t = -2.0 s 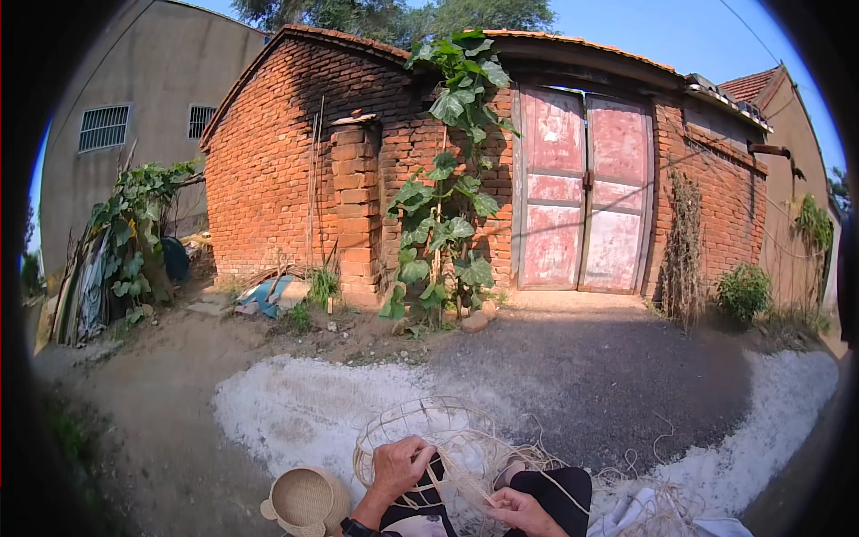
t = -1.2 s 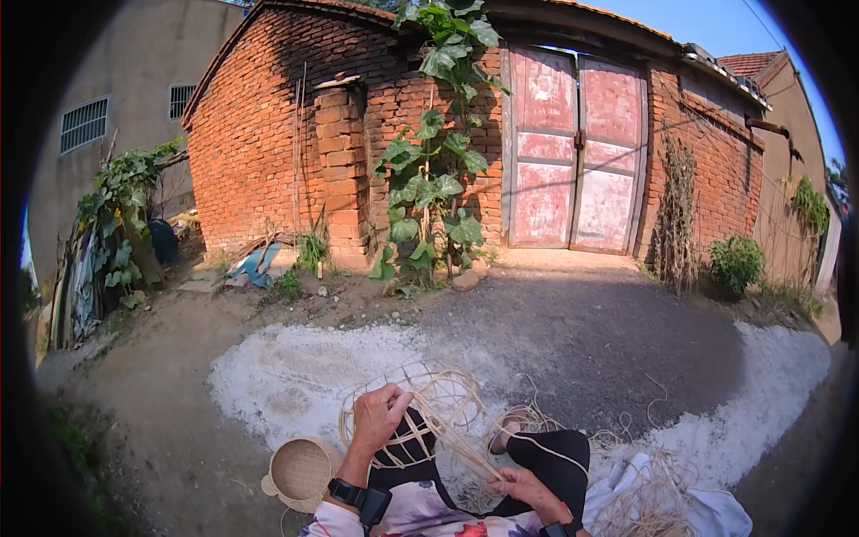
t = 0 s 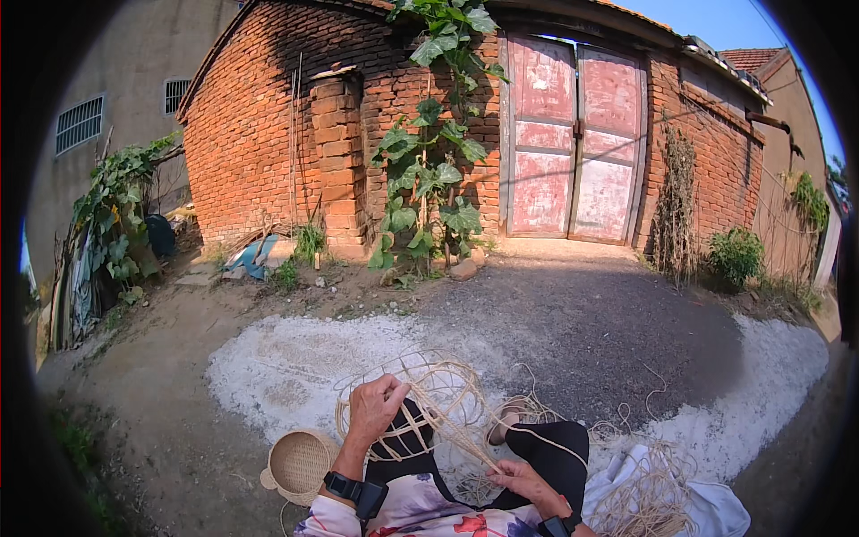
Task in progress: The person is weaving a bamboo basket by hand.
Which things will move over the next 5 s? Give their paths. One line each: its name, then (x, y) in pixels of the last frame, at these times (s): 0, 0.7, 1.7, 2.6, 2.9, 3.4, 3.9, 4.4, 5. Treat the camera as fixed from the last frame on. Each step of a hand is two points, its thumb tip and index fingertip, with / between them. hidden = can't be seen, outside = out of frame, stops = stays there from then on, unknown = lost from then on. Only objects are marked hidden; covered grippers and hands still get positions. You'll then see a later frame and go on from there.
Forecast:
open-weave bamboo basket frame: (411, 407) (411, 407) (410, 407) (409, 409) (408, 408) (408, 408) (408, 407) (403, 398) (328, 370)
long thin bamboo weaving strip: (467, 446) (469, 447) (468, 447) (469, 448) (468, 446) (469, 446) (468, 446) (475, 439) (572, 422)
left hand: (405, 388)/(398, 392) (405, 388)/(397, 393) (404, 390)/(396, 394) (404, 391)/(396, 394) (403, 391)/(396, 395) (403, 391)/(396, 395) (404, 390)/(396, 394) (367, 373)/(363, 378) (311, 344)/(306, 352)
right hand: (490, 479)/(487, 478) (492, 480)/(487, 477) (492, 479)/(488, 476) (492, 479)/(487, 476) (491, 478)/(487, 475) (490, 479)/(486, 474) (492, 479)/(487, 475) (510, 472)/(508, 465) (732, 441)/(730, 441)

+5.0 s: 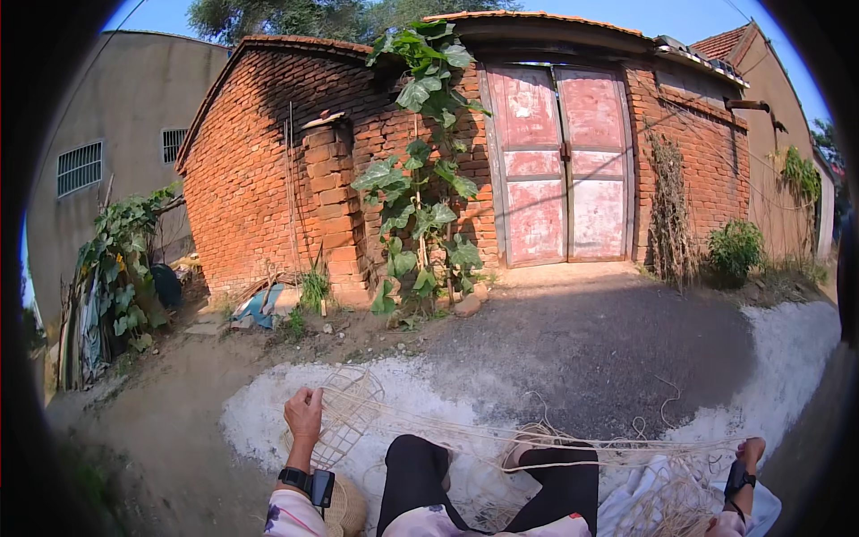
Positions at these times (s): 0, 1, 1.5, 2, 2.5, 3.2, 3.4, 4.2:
open-weave bamboo basket frame: (338, 413) (487, 478) (483, 479) (494, 470) stops
long thin bamboo weaving strip: (577, 443) (579, 459) (516, 465) (524, 460) (519, 466) stops
left hand: (320, 390)/(316, 398) (503, 452)/(496, 451) (503, 469)/(497, 467) (513, 472)/(511, 464) (500, 467)/(502, 469) (509, 470)/(503, 476) (510, 469)/(511, 469) (508, 473)/(515, 468)
right hand: (750, 435)/(747, 436) (631, 443)/(639, 435) (530, 468)/(535, 463) (520, 449)/(528, 444) (535, 458)/(539, 458) (519, 485)/(520, 482) (521, 485)/(522, 481) (530, 460)/(529, 477)

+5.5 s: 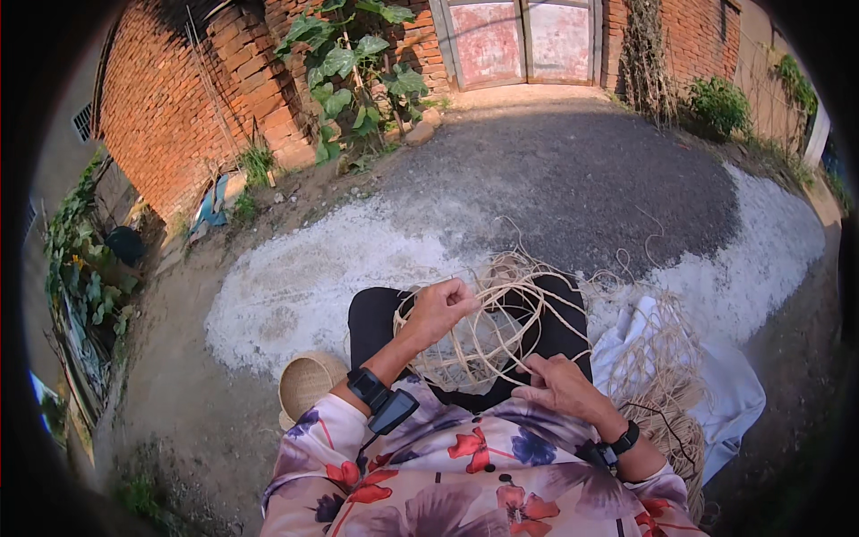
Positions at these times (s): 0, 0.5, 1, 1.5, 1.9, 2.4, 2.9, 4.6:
long thin bamboo weaving strip: (507, 356) (568, 371) (495, 318) (547, 303) (599, 329) (538, 299) (558, 286) (489, 304)
right hand: (516, 394)/(527, 377) (728, 346)/(723, 352) (510, 327)/(511, 318) (608, 309)/(619, 317) (765, 347)/(768, 345) (547, 339)/(557, 328) (710, 311)/(713, 317) (477, 292)/(491, 310)

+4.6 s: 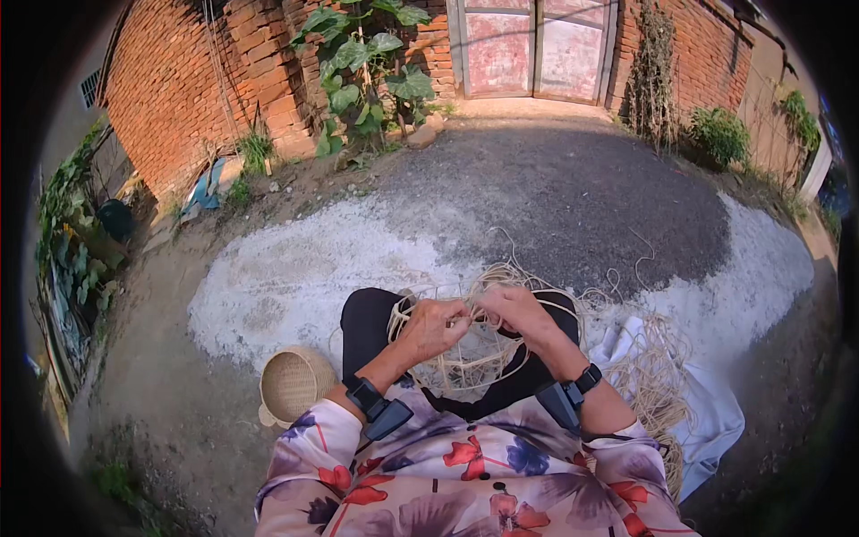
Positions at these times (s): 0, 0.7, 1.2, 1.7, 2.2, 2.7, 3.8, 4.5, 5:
open-weave bamboo basket frame: (459, 340) (456, 339) (460, 319) (465, 316) (456, 273) (393, 224) (462, 338) stops
long thin bamboo weaving strip: (490, 313) (492, 323) (490, 348) (484, 323) (496, 335) (525, 307) (507, 299) (504, 348) (508, 341)
left hand: (468, 320)/(466, 316) (468, 314)/(461, 314) (455, 281)/(452, 291) (461, 284)/(458, 293) (418, 234)/(421, 244) (348, 194)/(351, 207) (470, 309)/(467, 305) stops
right hand: (479, 300)/(491, 319) (505, 330)/(517, 327) (517, 370)/(513, 362) (485, 363)/(484, 358) (509, 362)/(516, 357) (674, 412)/(678, 410) (487, 281)/(496, 291) (490, 394)/(485, 375) (516, 352)/(523, 347)

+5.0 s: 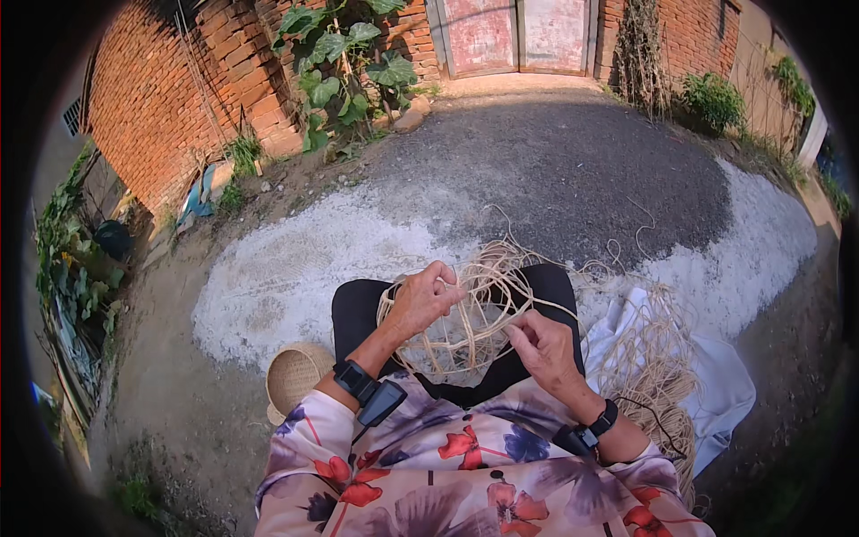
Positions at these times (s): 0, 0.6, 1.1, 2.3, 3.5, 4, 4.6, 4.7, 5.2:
long thin bamboo weaving strip: (501, 324) (563, 299) (548, 301) (548, 270) (494, 259) (470, 308) (471, 295) (470, 300) (473, 292)
left hand: (461, 291)/(450, 292) (458, 295)/(446, 301) (449, 296)/(440, 288) (461, 295)/(448, 291) (463, 299)/(458, 298) stops
right hand: (509, 334)/(517, 328) (637, 305)/(651, 305) (696, 353)/(710, 332) (610, 296)/(622, 287) (506, 236)/(515, 230) (474, 314)/(474, 300) (471, 304)/(480, 293) (471, 306)/(480, 297) (474, 278)/(481, 277)

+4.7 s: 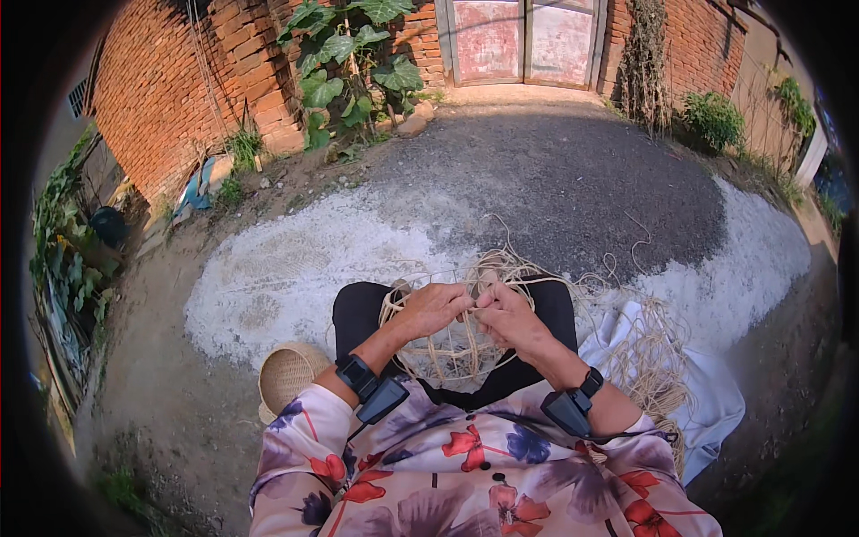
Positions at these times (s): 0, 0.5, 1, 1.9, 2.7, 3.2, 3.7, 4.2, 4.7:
long thin bamboo weaving strip: (475, 307) (479, 299) (538, 293) (509, 341) (531, 284) (505, 287) stops
right hand: (476, 313)/(485, 304) (480, 285)/(486, 285) (610, 306)/(609, 300) (532, 356)/(532, 363) (568, 343)/(569, 333) (484, 324)/(479, 317) (481, 315)/(487, 313) (474, 325)/(484, 313) (469, 308)/(473, 305)

